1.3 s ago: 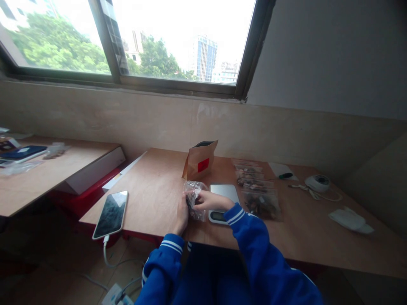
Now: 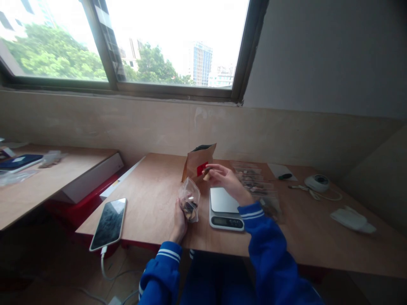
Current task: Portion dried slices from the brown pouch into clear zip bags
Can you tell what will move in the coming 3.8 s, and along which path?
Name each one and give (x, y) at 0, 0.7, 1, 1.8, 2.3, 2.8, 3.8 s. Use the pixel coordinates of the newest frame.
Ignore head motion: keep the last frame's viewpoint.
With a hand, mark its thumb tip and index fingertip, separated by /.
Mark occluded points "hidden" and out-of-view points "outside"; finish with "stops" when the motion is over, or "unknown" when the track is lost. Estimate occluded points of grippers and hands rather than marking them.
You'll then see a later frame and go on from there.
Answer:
brown paper pouch with red label: (198, 164) (197, 164) (197, 165) (187, 176) stops
dried slices: (206, 174) (204, 145) hidden hidden hidden hidden hidden
left hand: (179, 197)/(190, 195) (179, 196)/(189, 195) (179, 197)/(189, 195) (172, 198)/(182, 192) (175, 198)/(183, 193) (182, 197)/(189, 196) (181, 197)/(190, 198)
right hand: (210, 172)/(205, 167) (201, 145)/(201, 142) (202, 150)/(200, 153) (187, 168)/(186, 166) (193, 205)/(186, 203) (189, 214)/(185, 211) (189, 160)/(187, 162)

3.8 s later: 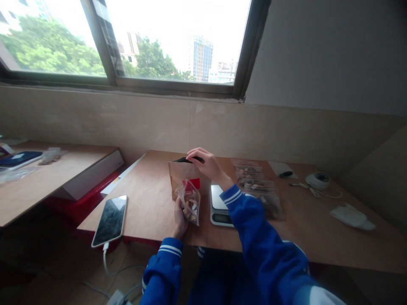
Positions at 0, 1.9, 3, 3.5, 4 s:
dried slices: hidden hidden (208, 182) (191, 155) hidden
left hand: (182, 194)/(190, 195) (185, 194)/(193, 193) (184, 194)/(198, 202) (184, 194)/(196, 204) unknown

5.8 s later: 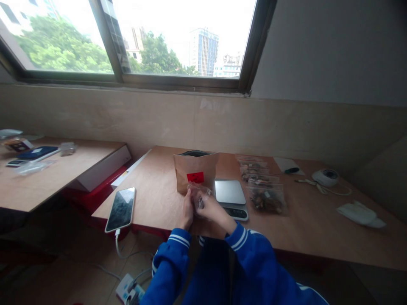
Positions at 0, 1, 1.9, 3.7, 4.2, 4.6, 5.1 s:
dried slices: (201, 203) (202, 146) hidden hidden hidden hidden hidden
left hand: (190, 189)/(196, 188) (185, 187)/(198, 189) (185, 188)/(199, 188) (198, 192)/(201, 196) (193, 189)/(202, 192) (190, 189)/(200, 189) (195, 194)/(197, 190)
right hand: (197, 206)/(191, 198) (200, 151)/(197, 150) (210, 159)/(196, 158) unknown

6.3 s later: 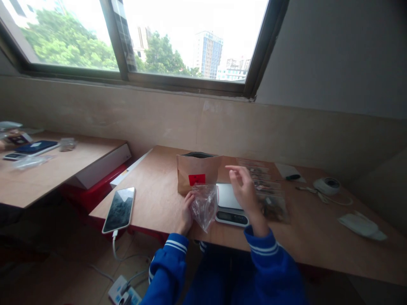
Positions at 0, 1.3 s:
clear zip bag: (204, 206) (180, 215)
left hand: (195, 195)/(197, 196) (169, 204)/(171, 203)
right hand: (227, 171)/(223, 168) (246, 193)/(241, 187)

